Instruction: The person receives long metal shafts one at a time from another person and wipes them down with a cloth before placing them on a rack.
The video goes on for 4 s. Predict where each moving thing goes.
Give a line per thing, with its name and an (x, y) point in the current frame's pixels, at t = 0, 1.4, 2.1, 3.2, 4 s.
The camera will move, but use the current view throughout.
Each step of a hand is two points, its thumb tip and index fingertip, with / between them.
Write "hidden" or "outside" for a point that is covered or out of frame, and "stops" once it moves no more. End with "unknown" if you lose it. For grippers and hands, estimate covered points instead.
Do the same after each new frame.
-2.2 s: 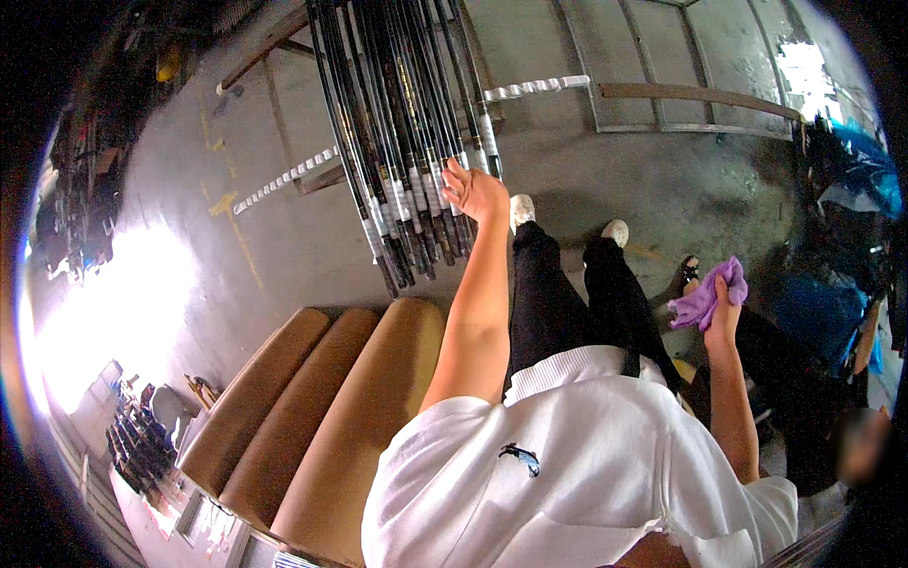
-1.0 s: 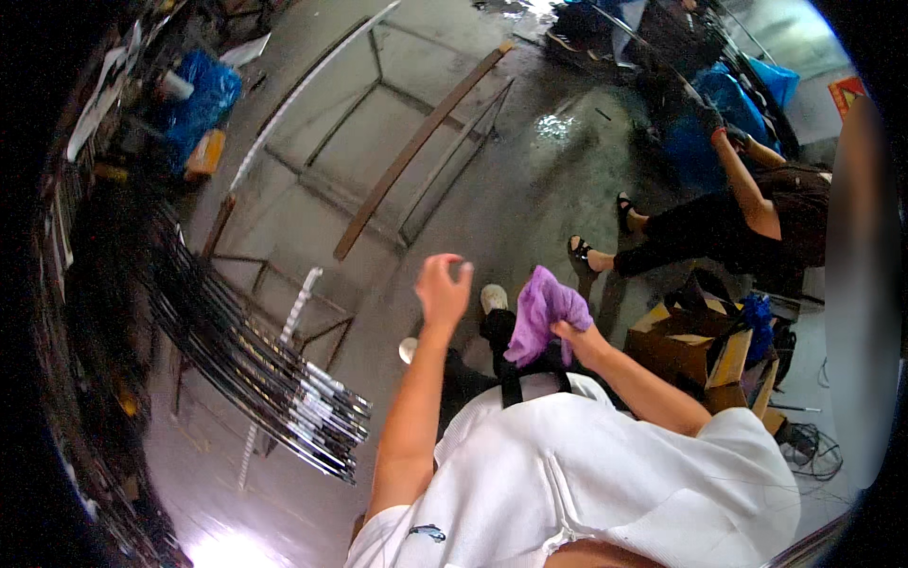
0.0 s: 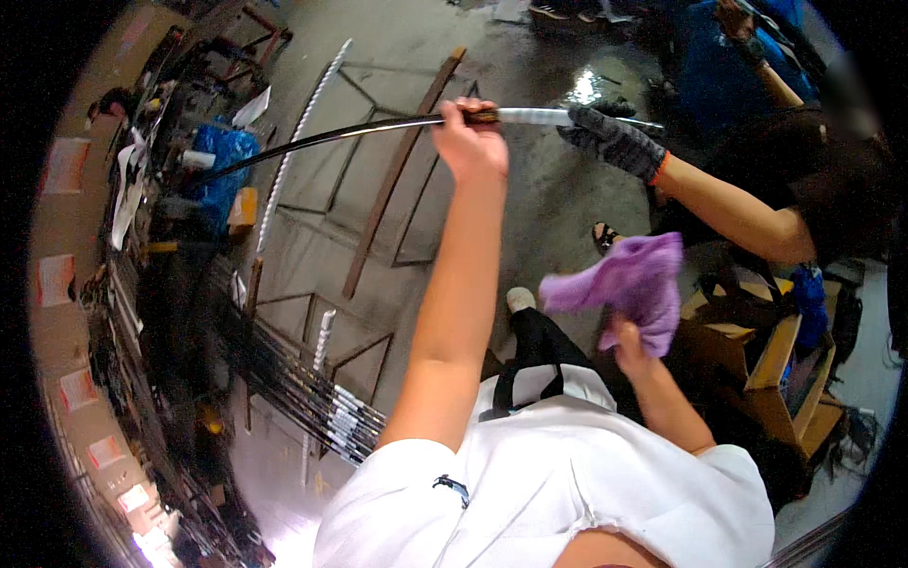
purple cloth: (631, 284) (276, 344) (308, 22) (313, 354) (267, 94)
long black shaft with white band: (418, 121) (203, 370) (327, 314) (258, 277) (284, 363)
left hand: (442, 103)/(452, 109) (339, 364)/(324, 362) (419, 495)/(417, 503) (355, 405)/(329, 401) (419, 494)/(416, 496)
right hand: (614, 319)/(626, 280) (291, 359)/(291, 316) outside (289, 336)/(298, 325) (205, 32)/(219, 58)

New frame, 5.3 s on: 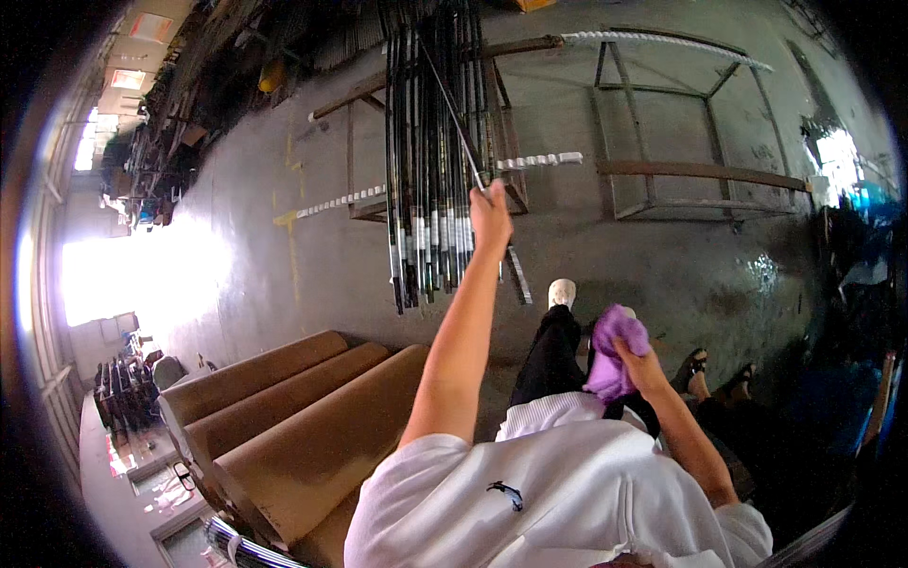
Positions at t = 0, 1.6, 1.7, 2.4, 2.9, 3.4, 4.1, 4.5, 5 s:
purple cloth: (614, 349) (713, 368) (723, 372) (728, 375) (729, 390) (770, 381) (782, 336) (762, 337) (797, 273)
long black shaft with white band: hidden (878, 327) (878, 327) (878, 327) (872, 311) (866, 201) (849, 163) (839, 78) (829, 202)
left hand: (500, 187)/(495, 197) (568, 331)/(565, 336) (563, 344)/(561, 350) (587, 315)/(588, 322) (844, 310)/(837, 321) (848, 222)/(842, 228) (860, 234)/(847, 221) (829, 232)/(814, 238) (696, 320)/(683, 301)
right hand: (618, 339)/(615, 331) (710, 365)/(711, 355) (721, 373)/(720, 367) (730, 372)/(730, 360) (731, 397)/(728, 392) (768, 388)/(767, 379) (769, 341)/(787, 287) (761, 348)/(760, 308) (826, 244)/(818, 244)

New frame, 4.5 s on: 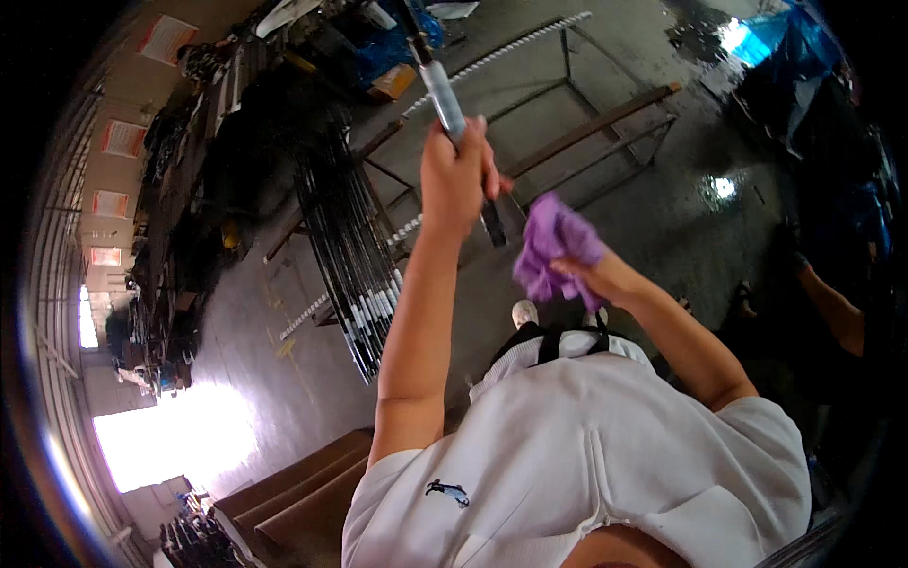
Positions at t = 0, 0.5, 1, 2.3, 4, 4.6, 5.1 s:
purple cloth: (555, 248) (534, 173) outside (511, 204) (630, 300) (630, 297) (661, 310)
long black shaft with white band: (409, 21) (584, 83) (594, 187) (548, 145) (372, 233) hidden hidden
left hand: (486, 124)/(492, 140) (502, 274)/(481, 266) (424, 429)/(414, 434) (489, 310)/(482, 305) (421, 297)/(408, 290) (477, 309)/(481, 319) (666, 199)/(663, 206)
right hand: (550, 258)/(540, 227) (548, 124)/(549, 131) outside (500, 178)/(508, 178) (638, 283)/(638, 279) (639, 302)/(635, 291) (668, 321)/(665, 304)

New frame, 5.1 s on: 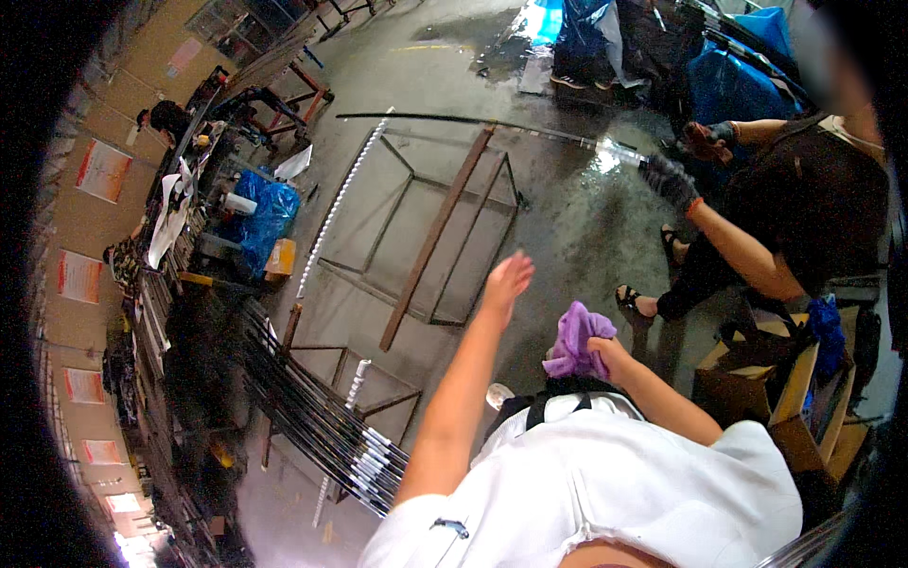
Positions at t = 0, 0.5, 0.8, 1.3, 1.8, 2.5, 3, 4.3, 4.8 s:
purple cloth: (577, 342) (619, 341) (579, 263) (438, 332) (435, 304) (421, 122) (414, 138) (364, 409) (432, 454)
long black shaft with white band: (511, 126) (487, 168) (338, 231) (258, 297) (268, 281) (417, 314) (421, 337) (290, 351) (274, 458)
left hand: (515, 257)/(523, 258) (527, 170)/(540, 172) (428, 231)/(428, 230) (330, 299)/(342, 294) (365, 331)/(359, 332) (444, 524)/(439, 533) (455, 551)/(455, 559) (436, 415)/(419, 406) (331, 445)/(337, 439)
right hand: (588, 346)/(579, 334) (624, 353)/(621, 338) (563, 293)/(571, 242) (434, 366)/(403, 318) (426, 339)/(418, 321) (413, 87)/(410, 102) (390, 100)/(403, 117) (356, 417)/(339, 374) (433, 468)/(422, 451)

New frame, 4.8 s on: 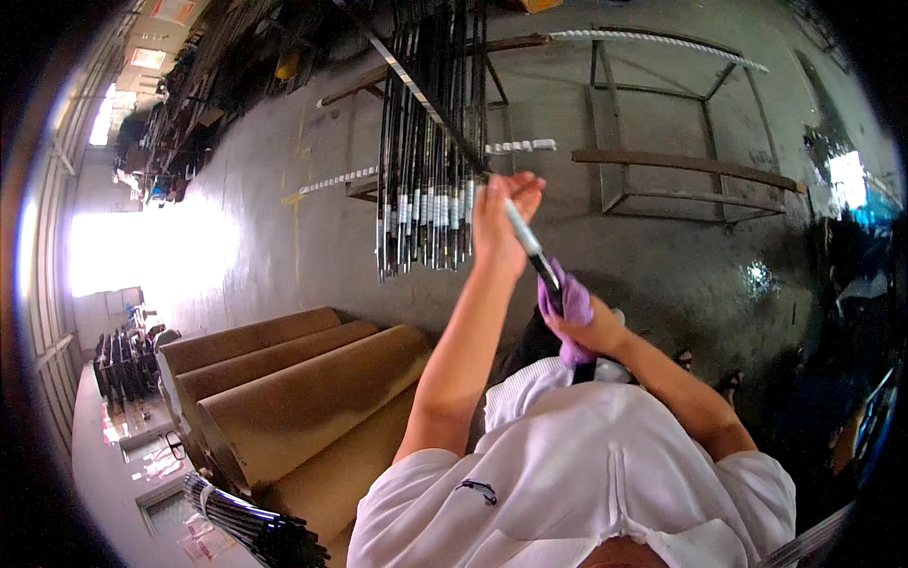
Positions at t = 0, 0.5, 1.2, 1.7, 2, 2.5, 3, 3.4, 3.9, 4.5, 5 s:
purple cloth: (566, 308) (613, 295) (620, 298) (627, 301) (666, 296) (695, 359) (722, 401) (723, 400) (794, 285) (731, 302) (788, 204)
long black shaft with white band: hidden hidden hidden hidden hidden hidden hidden (877, 307) hidden hidden (856, 271)
left hand: (501, 181)/(514, 184) (447, 206)/(441, 216) (441, 217)/(430, 196) (451, 215)/(438, 201) (522, 249)/(517, 236) (738, 303)/(731, 300) (817, 325)/(803, 331) (824, 277)/(822, 281) (811, 248)/(810, 233) (752, 183)/(738, 181) (586, 294)/(561, 286)
right hand: (555, 322)/(556, 291) (604, 291)/(619, 287) (613, 296)/(622, 289) (638, 314)/(632, 295) (665, 312)/(659, 305) (693, 373)/(692, 363) (714, 418)/(720, 399) (712, 416)/(719, 403) (779, 298)/(816, 268) (727, 299)/(725, 274) (817, 189)/(805, 183)

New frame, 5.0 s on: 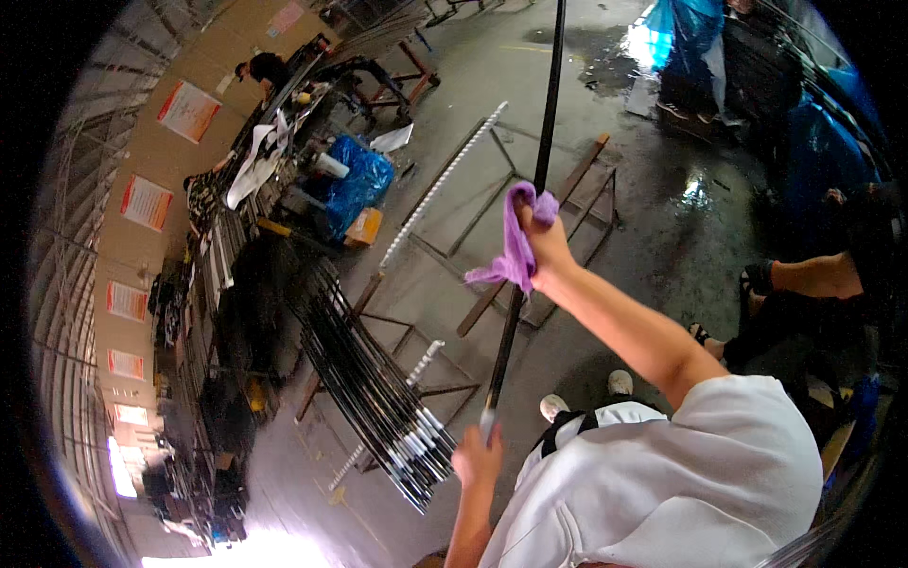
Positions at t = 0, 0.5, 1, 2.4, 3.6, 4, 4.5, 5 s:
purple cloth: (516, 241) (564, 59) (455, 355) (543, 428) (530, 398) (563, 390) (596, 339) (638, 362)
long black shaft with white band: (528, 241) (530, 302) (430, 312) (324, 442) hidden hidden hidden hidden
left hand: (495, 428)/(479, 437) (479, 532)/(473, 541) (494, 395)/(493, 402) (392, 451)/(397, 455) (304, 493)/(306, 462) (294, 567)/(290, 565) (542, 331)/(552, 316) (613, 319)/(614, 312)
right hand: (517, 202)/(513, 207) outside/(565, 9) (439, 328)/(430, 319) (535, 428)/(539, 413) (522, 399)/(523, 384) (555, 390)/(555, 376) (604, 343)/(596, 331) (643, 363)/(637, 355)

